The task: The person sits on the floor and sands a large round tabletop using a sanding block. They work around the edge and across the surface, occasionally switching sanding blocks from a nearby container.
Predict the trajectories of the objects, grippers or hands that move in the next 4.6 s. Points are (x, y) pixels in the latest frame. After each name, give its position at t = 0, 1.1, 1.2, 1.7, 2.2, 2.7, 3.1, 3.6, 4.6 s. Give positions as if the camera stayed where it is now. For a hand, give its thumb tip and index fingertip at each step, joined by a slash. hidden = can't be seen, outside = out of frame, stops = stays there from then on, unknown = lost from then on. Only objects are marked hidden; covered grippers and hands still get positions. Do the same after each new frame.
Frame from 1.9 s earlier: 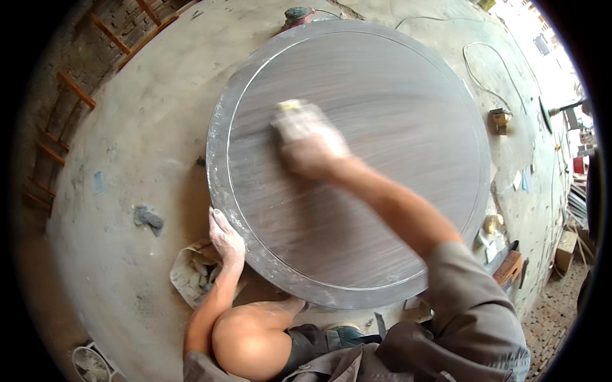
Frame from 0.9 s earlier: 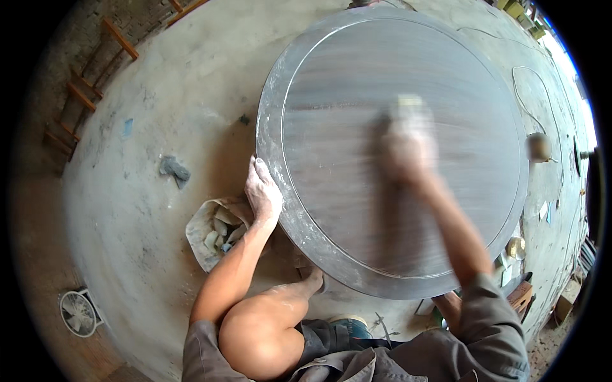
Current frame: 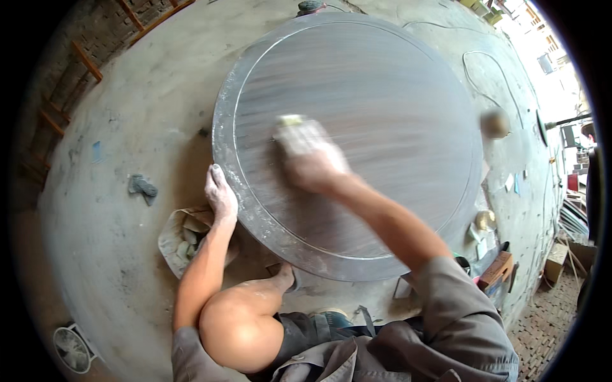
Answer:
folded pale sandpaper pad: (291, 125) (249, 166) (258, 166) (260, 176) (316, 174) (479, 115) (416, 103) (431, 104) (241, 148)
right hand: (293, 154)/(286, 128) (263, 199)/(255, 172) (272, 197)/(261, 170) (270, 211)/(264, 186) (322, 207)/(324, 177) (466, 129)/(470, 115) (403, 128)/(404, 104) (436, 125)/(438, 104) (254, 188)/(246, 158)

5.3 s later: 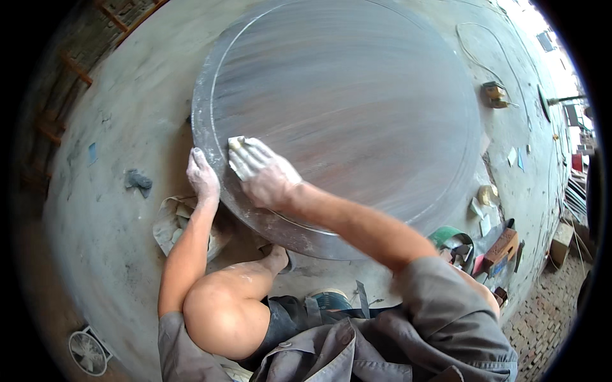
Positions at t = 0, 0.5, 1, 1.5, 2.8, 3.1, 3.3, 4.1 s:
folded pale sandpaper pad: (237, 147) (267, 152) (399, 127) (463, 131) (346, 165) (428, 155) (339, 186) (475, 208)
left hand: (197, 148)/(195, 147) (194, 150)/(191, 148) (194, 152)/(192, 150) (197, 144)/(197, 141) (194, 140)/(192, 135) (193, 142)/(190, 137) (191, 141)/(189, 138) (197, 138)/(197, 135)
right hand: (257, 175)/(247, 145) (281, 187)/(274, 156) (389, 167)/(393, 138) (448, 148)/(450, 128) (355, 203)/(349, 175) (418, 181)/(423, 167) (355, 220)/(353, 192) (464, 209)/(472, 200)

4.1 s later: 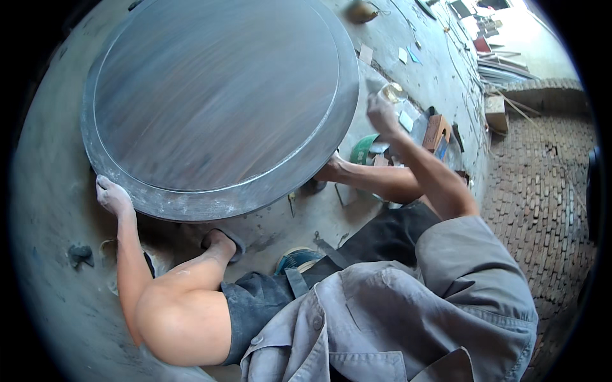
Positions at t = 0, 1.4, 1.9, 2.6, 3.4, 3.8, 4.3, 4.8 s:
folded pale sandpaper pad: (376, 99) (307, 164) (262, 192) (216, 204) (192, 202) (190, 201) (349, 106) (348, 64)
left hand: (100, 174)/(100, 174) (92, 179)/(98, 177) (99, 172)/(103, 170) (99, 175)/(105, 174) (100, 173)/(104, 173) (99, 174)/(105, 175) (98, 178)/(99, 177) (97, 185)/(96, 187)
right hand: (367, 106)/(369, 94) (312, 194)/(291, 174) (287, 216)/(262, 197) (237, 229)/(208, 213) (211, 227)/(187, 205) (200, 238)/(180, 210) (338, 131)/(341, 107) (342, 88)/(340, 70)

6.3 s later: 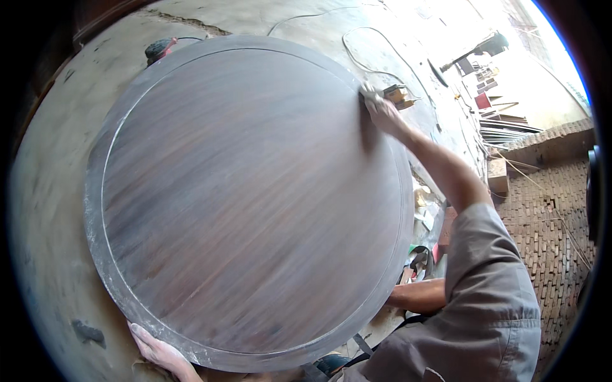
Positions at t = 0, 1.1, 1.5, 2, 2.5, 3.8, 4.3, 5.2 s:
folded pale sandpaper pad: (368, 93) (373, 109) (341, 74) (309, 56) (229, 39) (96, 208) (104, 272) (102, 145)
left hand: (132, 329)/(127, 323) (133, 331)/(128, 326) (134, 332)/(127, 325) (136, 333)/(131, 325) (138, 330)/(132, 320) (138, 329)/(131, 316) stops
right hand: (367, 109)/(365, 105) (372, 126)/(365, 114) (334, 88)/(329, 83) (300, 65)/(298, 62) (223, 58)/(225, 53) (121, 210)/(109, 203) (127, 264)/(109, 263) (109, 138)/(107, 141)

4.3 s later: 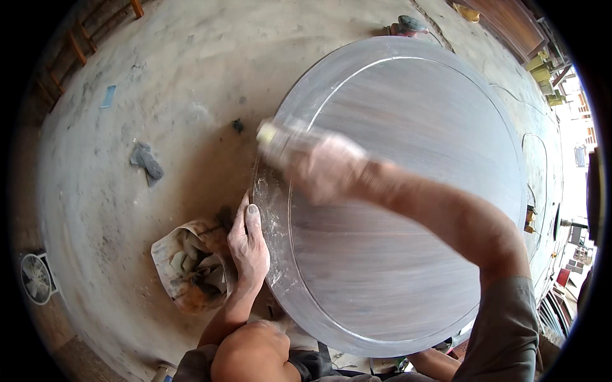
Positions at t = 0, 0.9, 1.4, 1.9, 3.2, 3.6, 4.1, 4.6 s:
folded pale sandpaper pad: (271, 137) (371, 57) (299, 115) (265, 240) (281, 185) (283, 196) (297, 287) (286, 257)
left hand: (254, 206)/(251, 190) (256, 205)/(253, 190) (250, 214)/(263, 210) (304, 266)/(305, 257) (309, 265)/(308, 252) (310, 262)/(307, 247) (311, 266)/(310, 253) (307, 259)/(306, 248)
right hand: (302, 154)/(286, 136) (382, 59)/(379, 59) (320, 140)/(298, 129) (294, 253)/(264, 241) (269, 228)/(275, 195) (270, 240)/(275, 205) (292, 320)/(296, 294) (272, 287)/(277, 257)

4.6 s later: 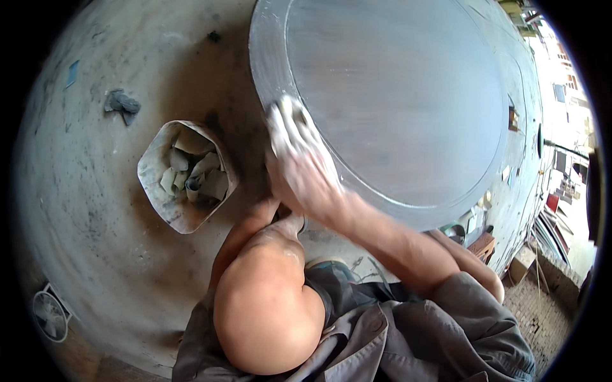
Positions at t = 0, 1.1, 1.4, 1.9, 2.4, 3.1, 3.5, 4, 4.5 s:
folded pale sandpaper pad: (285, 109) (358, 199) (301, 161) (469, 232) (494, 256) hidden hidden hidden hidden
left hand: (301, 147)/(298, 137) (299, 149)/(294, 138) (299, 151)/(294, 137) (296, 203)/(290, 184) (230, 198)/(218, 183) (208, 184)/(198, 172) (227, 183)/(229, 175) (205, 164)/(201, 155) (211, 151)/(212, 141)
right hand: (276, 151)/(276, 111) (359, 234)/(353, 205) (317, 219)/(308, 184) (426, 226)/(429, 211) (410, 187)/(409, 181) (405, 197)/(401, 189) (406, 197)/(404, 190) (407, 205)/(406, 198) (415, 265)/(417, 261)

